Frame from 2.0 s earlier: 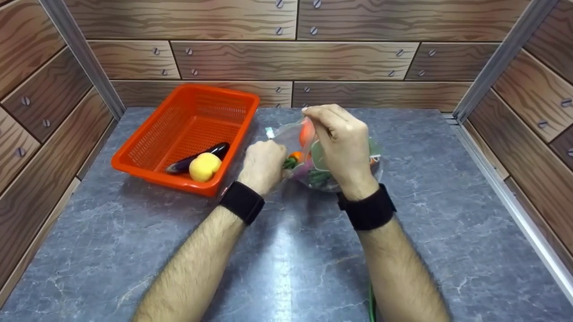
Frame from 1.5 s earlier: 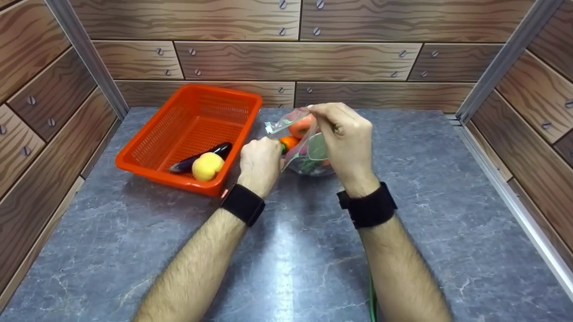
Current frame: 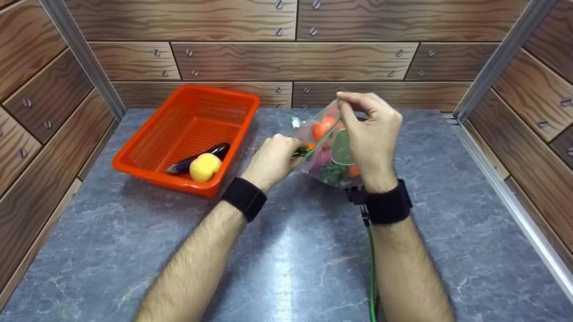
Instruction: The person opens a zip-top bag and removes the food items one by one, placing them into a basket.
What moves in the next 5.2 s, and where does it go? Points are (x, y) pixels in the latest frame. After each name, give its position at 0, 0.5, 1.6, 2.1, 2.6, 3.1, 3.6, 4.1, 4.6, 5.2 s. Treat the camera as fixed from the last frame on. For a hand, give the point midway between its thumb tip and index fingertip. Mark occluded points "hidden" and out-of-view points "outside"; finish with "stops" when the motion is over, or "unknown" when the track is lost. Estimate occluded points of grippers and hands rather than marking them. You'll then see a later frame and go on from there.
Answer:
orange carrot with green top: (310, 148) (314, 139) (292, 107) (266, 93) (225, 86) (195, 96) (175, 113) (167, 126) (169, 129) (173, 135)
left hand: (312, 159) (315, 143) (283, 103) (248, 90) (205, 84) (183, 95) (173, 111) (167, 123) (171, 133) (173, 148)
right hand: (347, 103) (363, 99) (368, 97) stops

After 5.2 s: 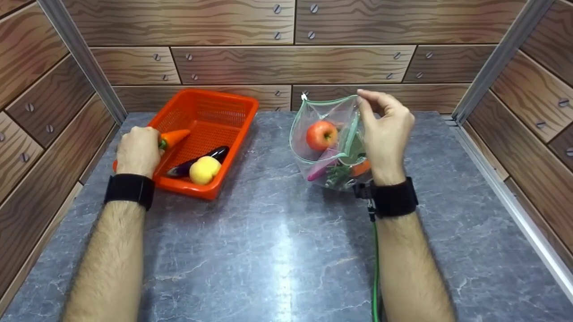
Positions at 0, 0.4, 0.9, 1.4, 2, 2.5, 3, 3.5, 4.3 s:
left hand: (173, 151) (168, 158) (184, 152) (214, 128) (255, 118) (292, 122) (322, 136) (329, 155) (329, 168)

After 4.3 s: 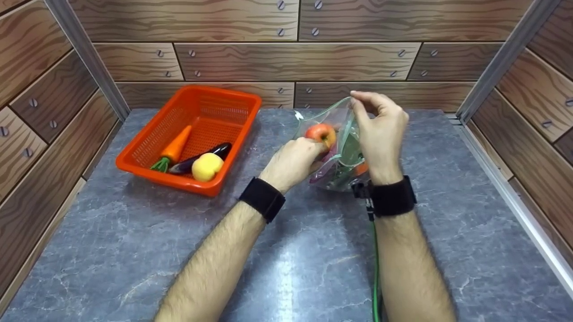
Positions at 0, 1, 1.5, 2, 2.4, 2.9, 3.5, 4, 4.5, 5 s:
purple sweet potato: (324, 169) (326, 156) (325, 156) (325, 156) (324, 155) (322, 152) (324, 149) (322, 149) (317, 147) (308, 138)
left hand: (331, 166) (327, 183) (324, 175) (321, 170) (320, 167) (326, 160) (333, 153) (327, 149) (322, 143) (308, 133)

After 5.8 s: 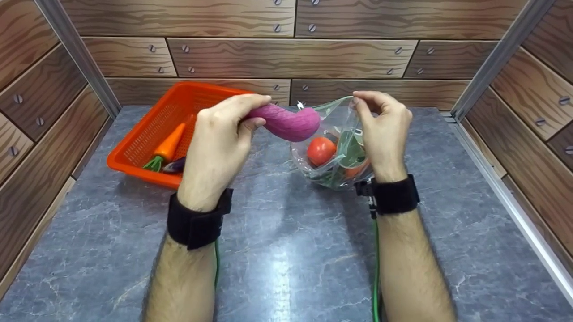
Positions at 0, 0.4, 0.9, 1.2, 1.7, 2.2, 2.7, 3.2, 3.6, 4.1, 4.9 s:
purple sweet potato: (285, 123) (251, 109) (217, 102) (203, 109) (192, 127) (189, 137) (189, 140) (192, 137) (193, 136) (193, 135) (188, 140)
left hand: (277, 114) (246, 104) (211, 99) (200, 107) (192, 120) (192, 130) (192, 143) (194, 146) (195, 146) (192, 148) (224, 132)

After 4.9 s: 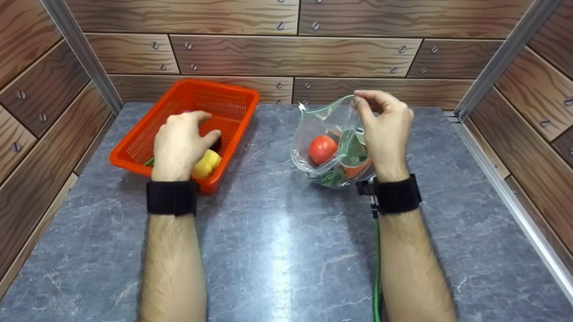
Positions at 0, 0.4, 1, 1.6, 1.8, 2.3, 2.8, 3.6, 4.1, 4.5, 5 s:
left hand: (226, 130) (261, 126) (304, 137) (330, 148) (334, 151) stops

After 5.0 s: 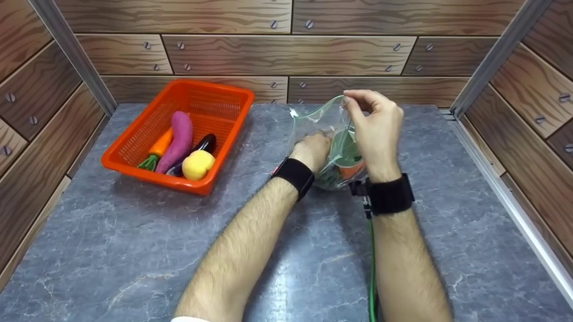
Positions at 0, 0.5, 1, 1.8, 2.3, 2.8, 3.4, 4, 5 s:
red apple: hidden hidden (323, 147) (320, 143) (315, 135) (301, 125) (261, 111) (229, 109) (216, 136)
left hand: (331, 152) (330, 150) (330, 142) (329, 143) (322, 141) (311, 131) (273, 118) (240, 115) (225, 143)

